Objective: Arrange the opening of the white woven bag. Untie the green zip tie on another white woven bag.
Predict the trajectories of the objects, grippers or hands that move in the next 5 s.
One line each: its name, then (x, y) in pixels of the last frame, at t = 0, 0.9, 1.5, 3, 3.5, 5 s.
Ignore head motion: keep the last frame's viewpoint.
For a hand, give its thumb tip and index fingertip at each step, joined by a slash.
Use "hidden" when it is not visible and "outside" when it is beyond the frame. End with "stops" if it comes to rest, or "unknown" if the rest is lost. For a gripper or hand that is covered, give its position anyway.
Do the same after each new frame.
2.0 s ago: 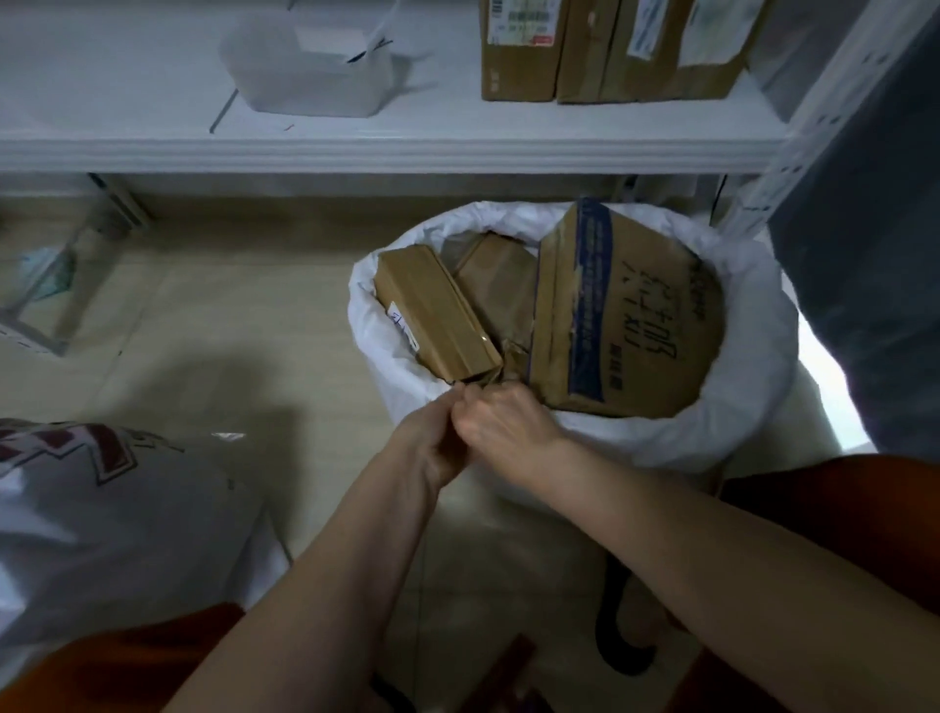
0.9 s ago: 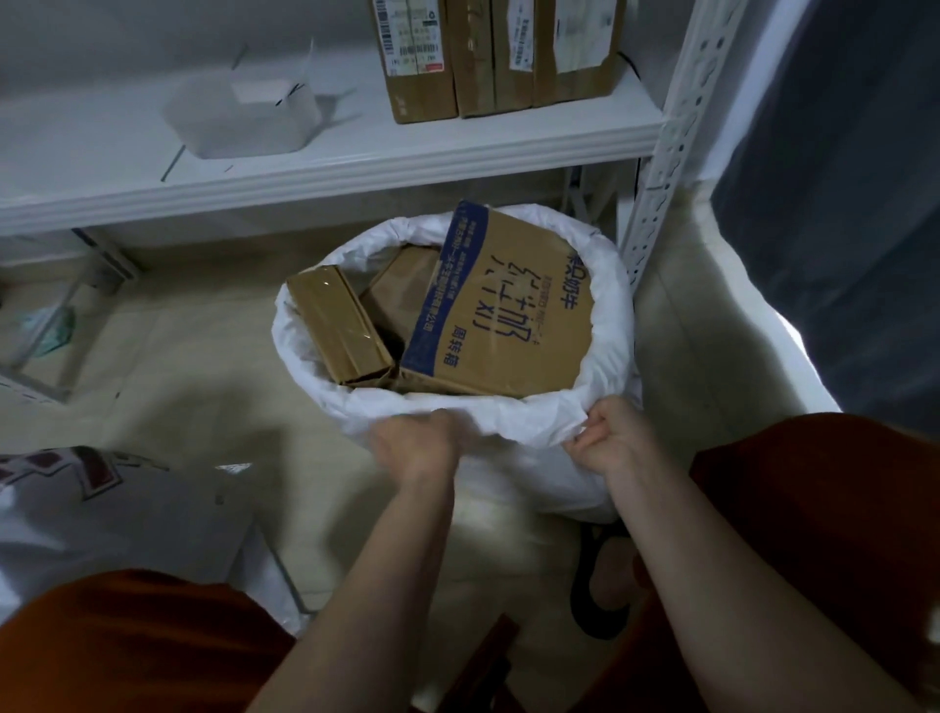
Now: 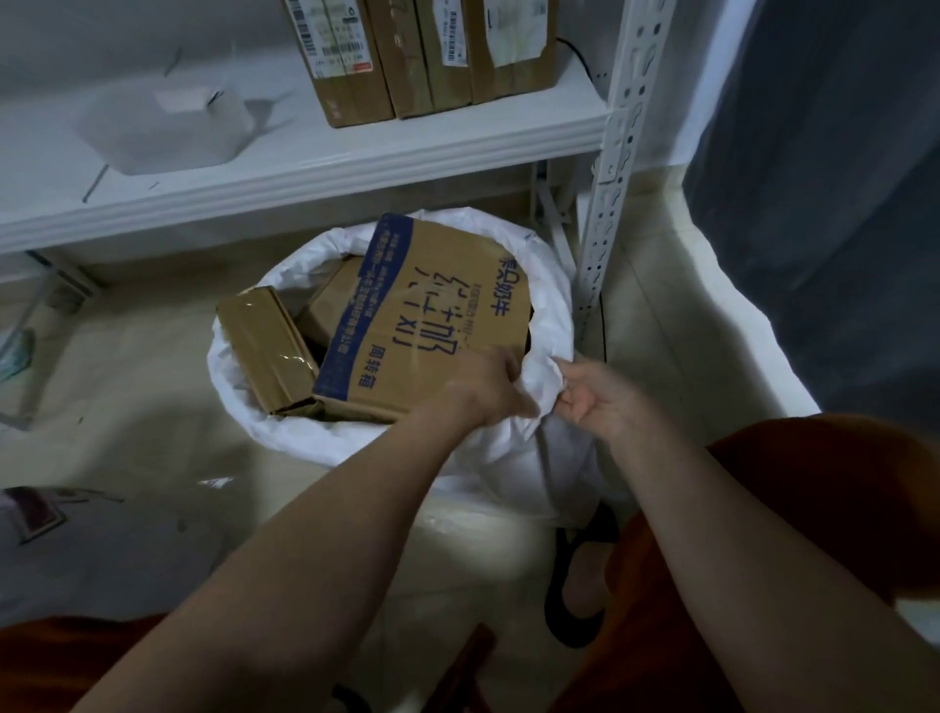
white woven bag filled with cardboard boxes: (411, 360) (400, 377) (401, 386) (170, 345) stops
white woven bag with dark red print: (96, 559) (96, 559) (96, 559) (96, 559) (96, 559) outside
left hand: (550, 394)/(528, 378) (531, 367)/(539, 363) (521, 387)/(526, 396) outside outside outside
right hand: (544, 363)/(534, 360) (520, 284)/(545, 274) (550, 257)/(559, 261) outside outside outside

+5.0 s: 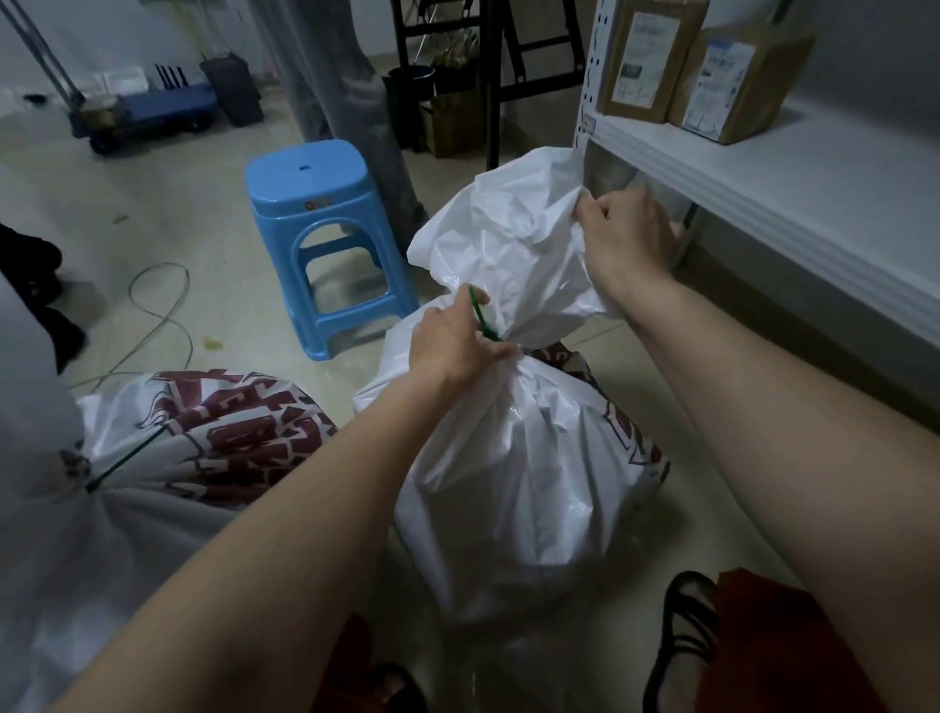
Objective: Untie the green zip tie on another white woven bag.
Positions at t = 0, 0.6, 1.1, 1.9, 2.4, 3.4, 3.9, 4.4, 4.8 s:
white woven bag with dark red print: (507, 404) (540, 468) (554, 505) (543, 506) (551, 507) (548, 499) (548, 509) stops
green zip tie: (483, 320) (531, 383) (537, 429) (557, 460) (543, 433) (545, 460) (548, 469) (548, 460) (562, 462)
left hand: (522, 342)/(487, 310) (554, 372)/(517, 394) (538, 411)/(545, 439) (543, 438)/(533, 454) (544, 408)/(546, 427) (530, 467)/(527, 495) (545, 469)/(533, 500) (533, 473)/(540, 450) (544, 470)/(560, 457)
right hand: (585, 180)/(582, 234) (561, 351)/(556, 342) (609, 401)/(604, 399) (562, 389)/(570, 395) (602, 403)/(599, 393) (556, 441)/(555, 444) (559, 456)/(555, 467) (568, 466)/(565, 471) (577, 463)/(581, 465)

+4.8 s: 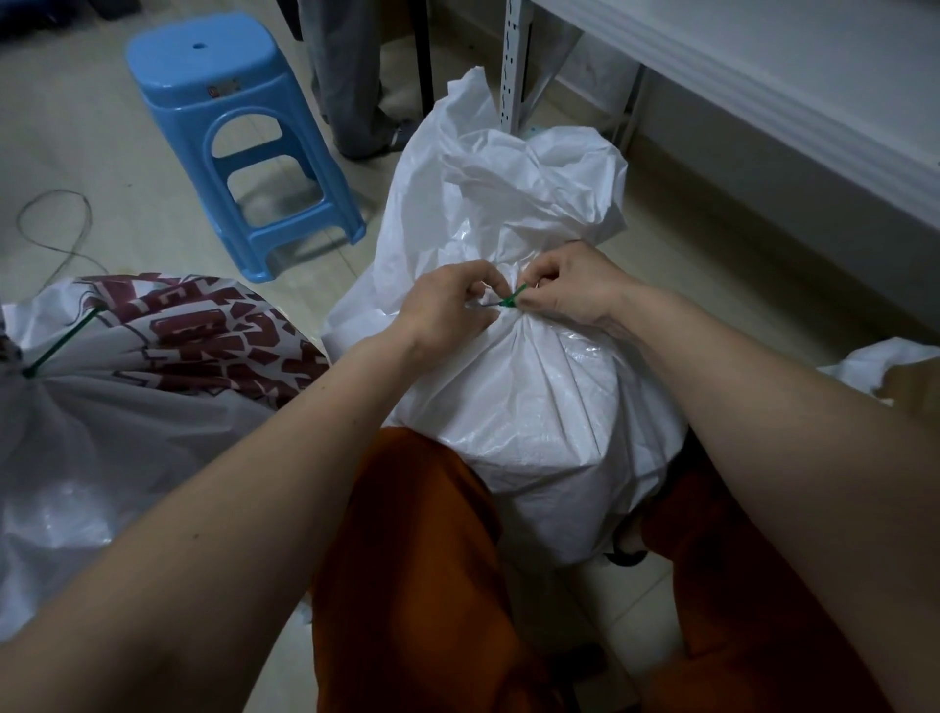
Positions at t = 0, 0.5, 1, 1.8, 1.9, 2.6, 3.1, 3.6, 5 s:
white woven bag with dark red print: (507, 360) (506, 353) (506, 354) (503, 349) (502, 348) (505, 353) (506, 350) (515, 343) (520, 345)
green zip tie: (508, 300) (521, 291) (518, 277) (511, 268) (507, 271) (522, 280) (525, 286) (543, 287) (621, 279)
left hand: (493, 313)/(506, 299) (505, 294)/(506, 291) (504, 283)/(504, 284) (502, 270)/(501, 272) (500, 275)/(498, 278) (494, 287)/(505, 283) (494, 282)/(496, 280) (504, 279)/(502, 275) (499, 278)/(500, 252)
right hand: (523, 303)/(527, 307) (533, 281)/(538, 273) (521, 282)/(525, 310) (533, 302)/(537, 311) (530, 301)/(536, 310) (502, 293)/(509, 285) (514, 291)/(519, 279) (526, 283)/(530, 263) (581, 265)/(580, 262)

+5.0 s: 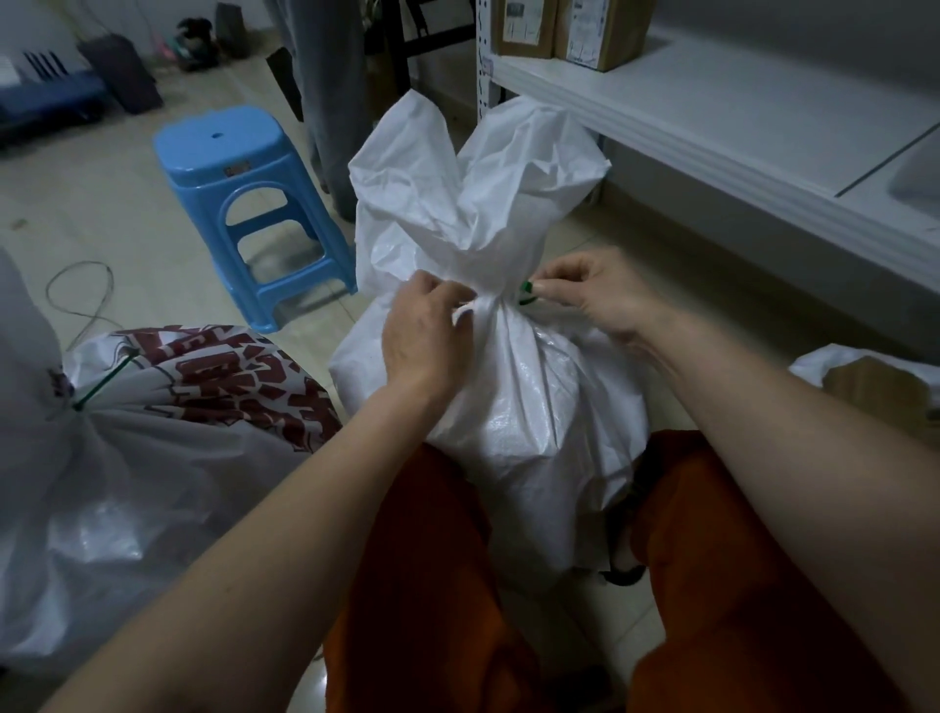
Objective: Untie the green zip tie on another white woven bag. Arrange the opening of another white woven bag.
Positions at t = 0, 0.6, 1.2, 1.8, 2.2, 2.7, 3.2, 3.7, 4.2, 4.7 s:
white woven bag with dark red print: (496, 368) (506, 317) (506, 317) (506, 317) (506, 317) (488, 389) (494, 378) (606, 343) (604, 319) (593, 295)
green zip tie: (527, 291) (847, 265) outside outside outside stops
left hand: (466, 307)/(466, 286) (672, 231)/(673, 229) (901, 156)/(903, 103) (867, 222)/(871, 195) (831, 238)/(820, 210) (388, 218)/(435, 124) (442, 108)/(466, 7) (435, 56)/outside outside outside
right hand: (531, 292)/(529, 289) (724, 243)/(724, 226) outside outside (936, 151)/(911, 165) (530, 186)/(491, 154) (563, 26)/(527, 34) outside outside outside

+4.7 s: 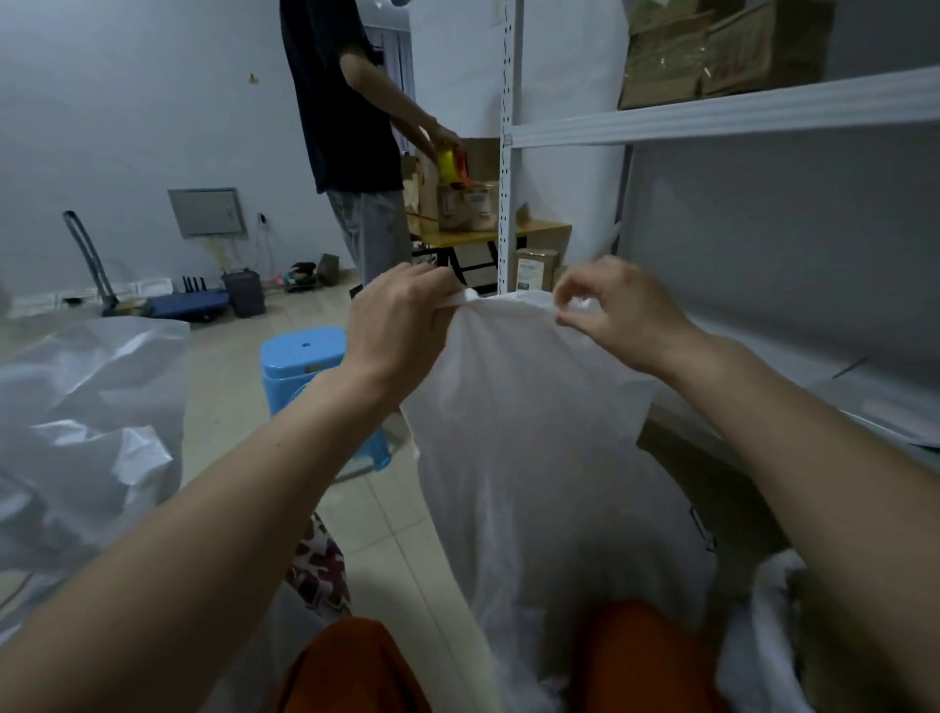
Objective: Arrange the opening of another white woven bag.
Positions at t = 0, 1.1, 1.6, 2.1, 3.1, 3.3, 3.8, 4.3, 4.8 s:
white woven bag with dark red print: (551, 485) (503, 472) (517, 479) (516, 481) (525, 484) (526, 488) (530, 491) (522, 485) (532, 489)
left hand: (444, 296)/(447, 304) (442, 278)/(442, 278) (516, 305)/(514, 294) (473, 298)/(473, 288) (513, 329)/(511, 277) (475, 346)/(490, 313) (415, 298)/(441, 280) (514, 326)/(523, 319) (493, 327)/(502, 330)
right hand: (551, 321)/(554, 304) (575, 288)/(582, 293) (578, 337)/(597, 320) (564, 314)/(586, 303) (561, 309)/(565, 310) (585, 312)/(589, 310) (593, 304)/(602, 301) (591, 314)/(601, 320) (582, 304)/(593, 317)

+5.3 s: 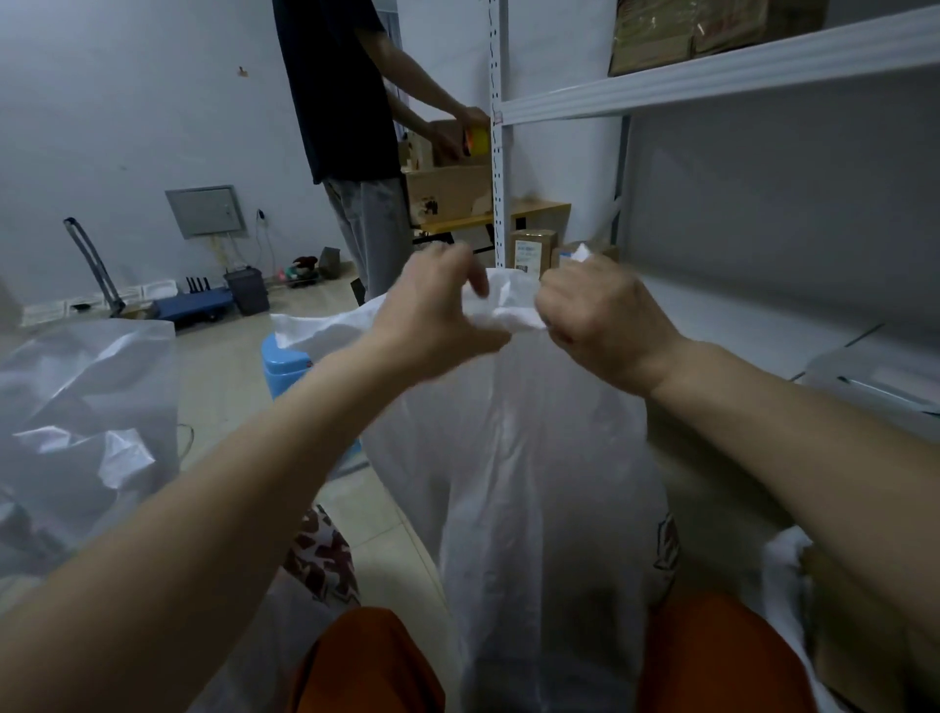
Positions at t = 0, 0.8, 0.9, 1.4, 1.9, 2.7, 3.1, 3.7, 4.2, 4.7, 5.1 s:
white woven bag with dark red print: (529, 478) (525, 481) (527, 482) (521, 487) (530, 487) (490, 449) (473, 461) (488, 459) stops
left hand: (500, 328)/(487, 294) (429, 366)/(444, 330) (503, 345)/(494, 296) (501, 343)/(498, 343) (567, 350)/(549, 312) (433, 299)/(429, 303) (496, 310)/(499, 296) (475, 310)/(490, 279) (512, 299)/(510, 294) (475, 350)/(473, 322) (512, 350)/(499, 338)
right hand: (552, 301)/(556, 314) (556, 314)/(568, 326) (553, 315)/(565, 330) (599, 345)/(588, 331) (555, 330)/(571, 333) (571, 291)/(568, 272) (526, 307)/(527, 296) (542, 278)/(551, 285) (544, 330)/(549, 296) (558, 301)/(566, 305) (553, 312)/(572, 319)

